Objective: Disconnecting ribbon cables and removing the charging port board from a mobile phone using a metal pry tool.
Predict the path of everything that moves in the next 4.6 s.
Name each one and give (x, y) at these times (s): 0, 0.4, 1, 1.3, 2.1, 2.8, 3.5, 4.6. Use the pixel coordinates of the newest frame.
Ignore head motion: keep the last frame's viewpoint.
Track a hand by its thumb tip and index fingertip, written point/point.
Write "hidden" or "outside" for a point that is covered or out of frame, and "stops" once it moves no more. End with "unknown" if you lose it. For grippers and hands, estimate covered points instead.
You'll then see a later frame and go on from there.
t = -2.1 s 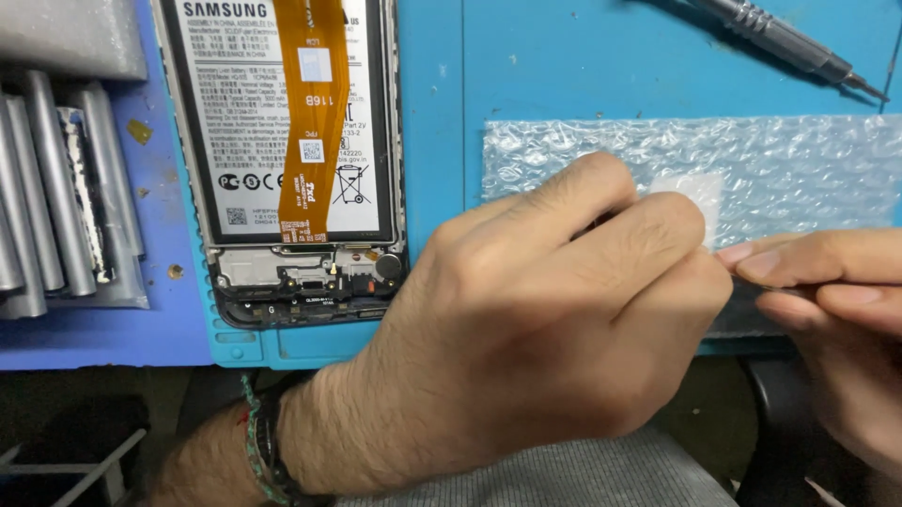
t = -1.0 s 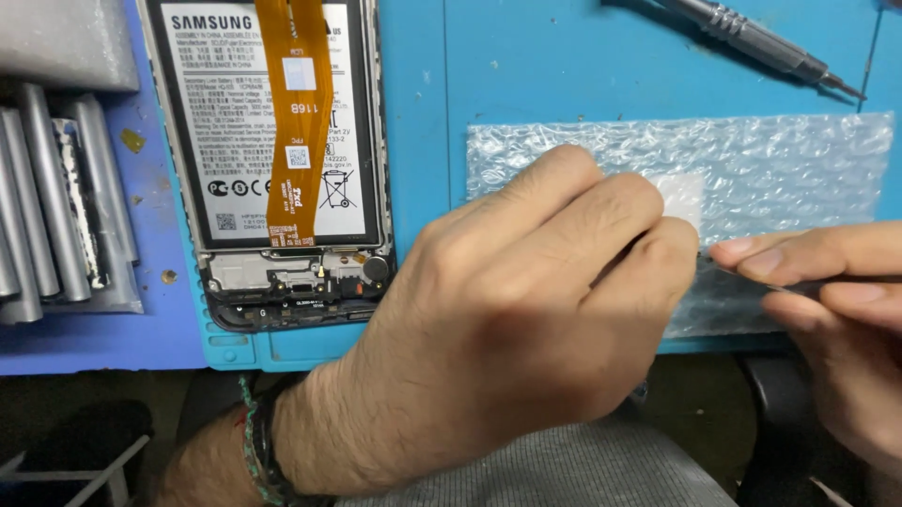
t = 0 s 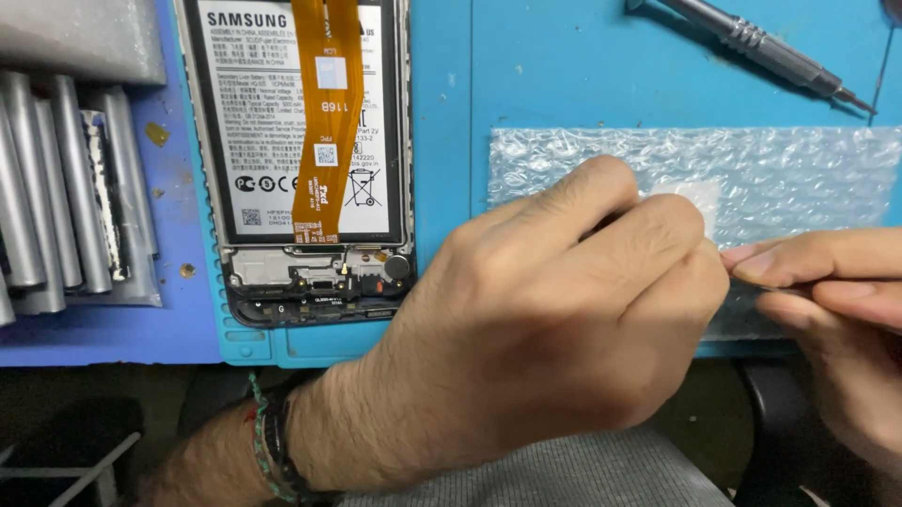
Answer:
left hand: (663, 228)/(637, 306) (658, 226)/(637, 300) (688, 247)/(665, 294) (691, 245)/(658, 302) (700, 247)/(656, 312) (665, 219)/(640, 310) (685, 226)/(645, 318) (673, 220)/(642, 321)
right hand: (791, 294)/(794, 290) (785, 296)/(776, 281) (799, 312)/(838, 306) (789, 311)/(833, 308) (779, 310)/(832, 305) (801, 304)/(846, 303) (787, 310)/(840, 307) (791, 324)/(837, 304)

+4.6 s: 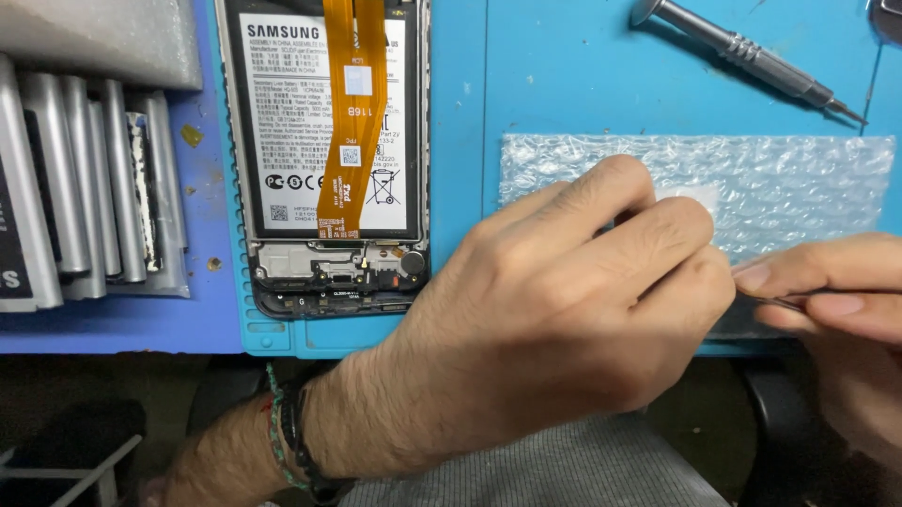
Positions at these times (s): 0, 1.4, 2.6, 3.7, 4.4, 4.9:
small charging port circuit board: hidden hidden hidden (747, 260) (741, 267) (734, 284)
metal scalpel pry tool: (786, 303) hidden hidden (842, 282) (873, 282) (879, 342)
left hand: (666, 217)/(638, 311) (684, 233)/(647, 309) (706, 293)/(658, 343) (722, 277)/(734, 236) (727, 259)/(752, 228) (702, 253)/(697, 273)
right hand: (785, 325)/(828, 304) (788, 312)/(831, 304) (784, 319)/(827, 323) (836, 283)/(862, 276) (858, 275)/(897, 274) (785, 307)/(828, 313)

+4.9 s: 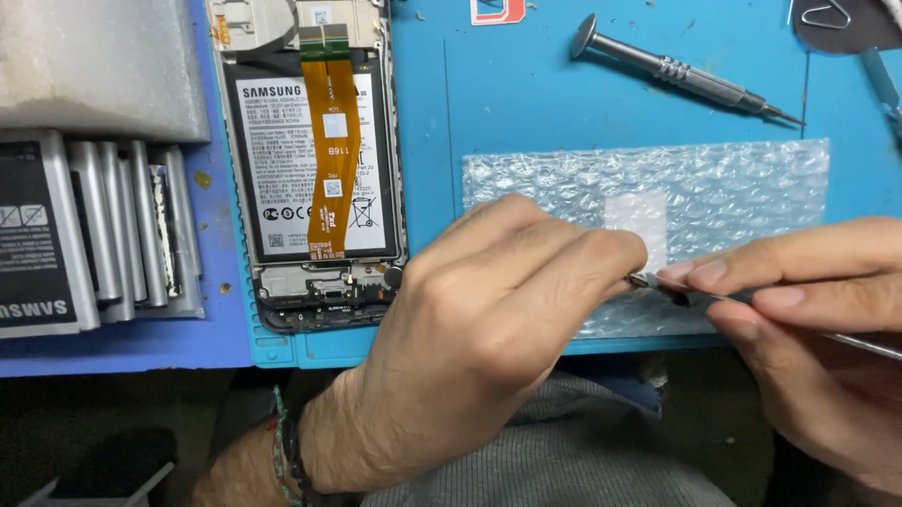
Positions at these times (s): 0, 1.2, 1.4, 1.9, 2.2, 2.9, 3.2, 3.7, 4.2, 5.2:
small charging port circuit board: (654, 284) hidden hidden (621, 284) hidden hidden hidden hidden hidden (645, 298)
metal scalpel pry tool: (817, 331) (708, 310) (712, 309) (712, 308) (706, 312) (706, 325) (703, 320) (707, 317) (715, 312) (728, 311)
left hand: (627, 260)/(624, 277) (581, 255)/(593, 294) (583, 262)/(597, 288) (569, 256)/(584, 289) (556, 262)/(585, 296) (598, 256)/(579, 312) (586, 252)/(580, 312) (585, 254)/(573, 312) (578, 255)/(577, 310) (550, 255)/(641, 246)
right hand: (738, 304)/(770, 308) (720, 314)/(754, 321) (722, 316)/(758, 320) (731, 317)/(761, 313) (712, 328)/(753, 320) (728, 317)/(756, 332) (718, 342)/(756, 324) (724, 316)/(761, 332) (736, 321)/(768, 321) (748, 317)/(781, 316)

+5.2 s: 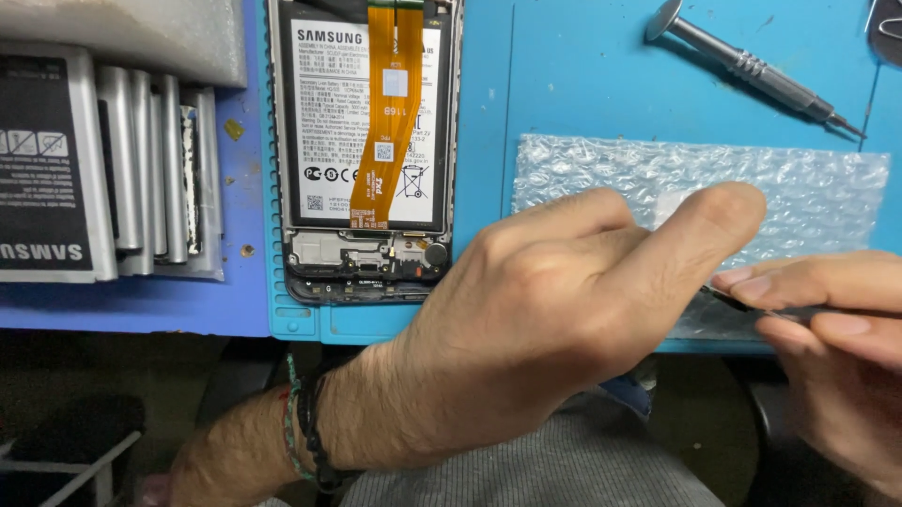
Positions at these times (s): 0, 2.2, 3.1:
small charging port circuit board: (724, 297) outside (885, 274)
metal scalpel pry tool: (792, 318) outside outside
left hand: (613, 245)/(732, 242) outside (875, 387)/(879, 349)
right hand: (792, 327)/(836, 328) outside outside

